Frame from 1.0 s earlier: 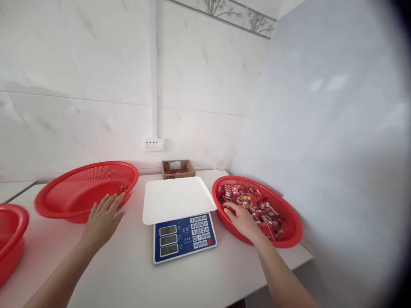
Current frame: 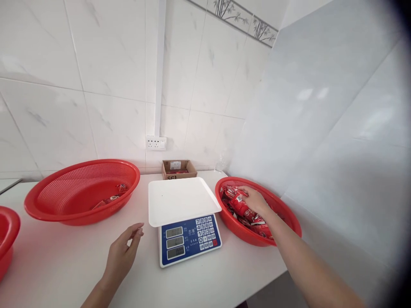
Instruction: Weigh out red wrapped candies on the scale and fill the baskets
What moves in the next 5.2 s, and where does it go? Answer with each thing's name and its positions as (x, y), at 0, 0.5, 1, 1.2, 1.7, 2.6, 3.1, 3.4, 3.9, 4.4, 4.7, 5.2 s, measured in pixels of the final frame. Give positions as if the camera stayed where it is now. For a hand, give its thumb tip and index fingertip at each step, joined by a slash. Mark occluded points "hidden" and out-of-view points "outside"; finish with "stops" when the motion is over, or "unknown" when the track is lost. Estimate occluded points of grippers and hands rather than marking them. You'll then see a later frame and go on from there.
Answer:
red packet with yellow characters: (240, 204) (195, 195) (185, 192) stops
red candy packet with white label: hidden hidden hidden hidden hidden (210, 192) (194, 203) stops
small red wrapped candy: hidden hidden hidden hidden hidden hidden hidden (197, 190) (179, 207) stops
right hand: (243, 194)/(237, 187) (202, 199)/(197, 186) (242, 210)/(239, 201) (247, 201)/(248, 198) (245, 217)/(243, 210) (222, 193)/(219, 194) (203, 203)/(199, 204) (192, 193)/(191, 194) (184, 185)/(182, 183) (177, 202)/(176, 187) (219, 185)/(219, 175) (254, 205)/(254, 207)

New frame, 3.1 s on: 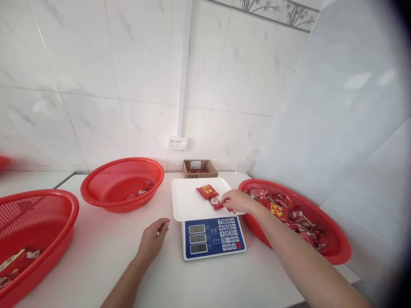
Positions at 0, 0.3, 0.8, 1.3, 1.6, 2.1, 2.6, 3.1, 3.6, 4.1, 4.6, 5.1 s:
small red wrapped candy: hidden (220, 190) (201, 205) (201, 205) (201, 205) (201, 205) (201, 205) (201, 205) (201, 205) (201, 205) (201, 205) (193, 199)
small orange-red candy: hidden hidden hidden hidden hidden hidden hidden (292, 201) (292, 205) (224, 193) (222, 194) (220, 196)
right hand: (226, 203)/(222, 204) (215, 192)/(213, 193) (207, 184)/(204, 182) (199, 200)/(198, 185) (244, 186)/(243, 176) (285, 211)/(284, 213) (285, 204)/(286, 210) (289, 204)/(295, 213) (288, 213)/(289, 214) (220, 194)/(221, 192) (208, 189)/(206, 183) (197, 202)/(197, 191)

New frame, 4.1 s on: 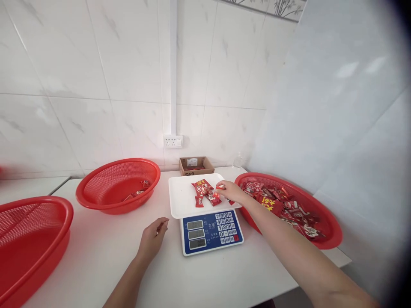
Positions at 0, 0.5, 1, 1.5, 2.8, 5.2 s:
small red wrapped candy: (199, 201) (199, 201) (190, 196) (188, 194) (191, 192) (191, 192)
left hand: (166, 223)/(169, 223) (166, 223)/(170, 224) (167, 224)/(171, 225) (167, 224)/(171, 224) (165, 221)/(168, 221) (198, 283)/(185, 236)
right hand: (217, 190)/(217, 187) (204, 186)/(202, 179) (194, 199)/(194, 188) (188, 196)/(188, 190) (259, 216)/(259, 215) (259, 215)/(258, 216)

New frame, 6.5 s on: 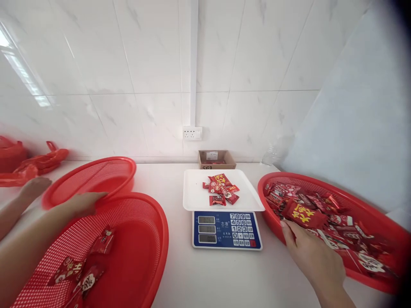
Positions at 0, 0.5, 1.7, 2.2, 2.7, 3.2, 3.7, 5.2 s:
red plastic basket: (100, 255) (54, 250) (26, 252) stops
red plastic basket: (91, 181) (144, 175) stops
red packet with yellow characters: (220, 181) (220, 181) (220, 181) (220, 181) (220, 181) (220, 181) (226, 183) (160, 179)
small red and white candies: (215, 187) (215, 187) (215, 187) (216, 187) (167, 168) (148, 183) stops
left hand: (90, 206)/(106, 194) (102, 192)/(119, 178) (184, 195)/(182, 181) (228, 198)/(225, 185) (170, 167)/(170, 167) (224, 194)/(215, 174) (241, 195)/(236, 188) (199, 182)/(205, 182)

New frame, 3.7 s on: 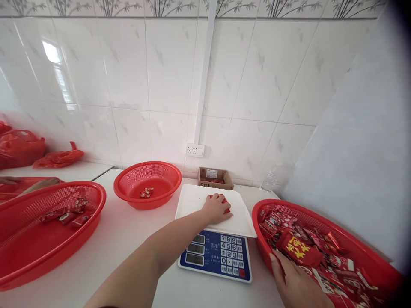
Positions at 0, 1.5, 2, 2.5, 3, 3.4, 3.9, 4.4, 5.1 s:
red packet with yellow characters: (222, 202) (159, 189) stops
orange-red snack packet: hidden hidden hidden hidden hidden hidden hidden (283, 202) (208, 207)
left hand: (234, 216)/(230, 209) (194, 196)/(200, 197) (164, 203)/(165, 200) (164, 217)/(165, 214) (167, 221)/(168, 218) (168, 221)/(169, 219) stops
right hand: (274, 259)/(272, 253) (274, 260)/(273, 253) (277, 251)/(271, 245) (299, 253)/(293, 236) unknown

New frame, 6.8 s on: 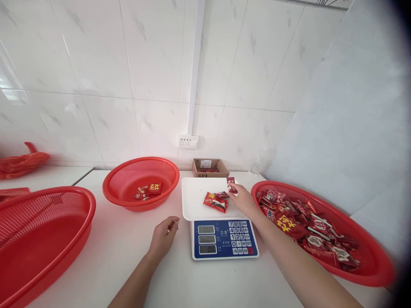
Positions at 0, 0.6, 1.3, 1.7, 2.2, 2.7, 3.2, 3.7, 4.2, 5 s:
dark red candy packet: (232, 186) (219, 193) stops
right hand: (230, 191)/(227, 184) (224, 193)/(218, 189) (294, 225)/(291, 226) (279, 210)/(281, 200) (287, 211)/(283, 211) (292, 201)/(290, 199) (276, 211)/(275, 207) (277, 211)/(276, 210) (240, 195)/(241, 193) (236, 199)/(233, 189)

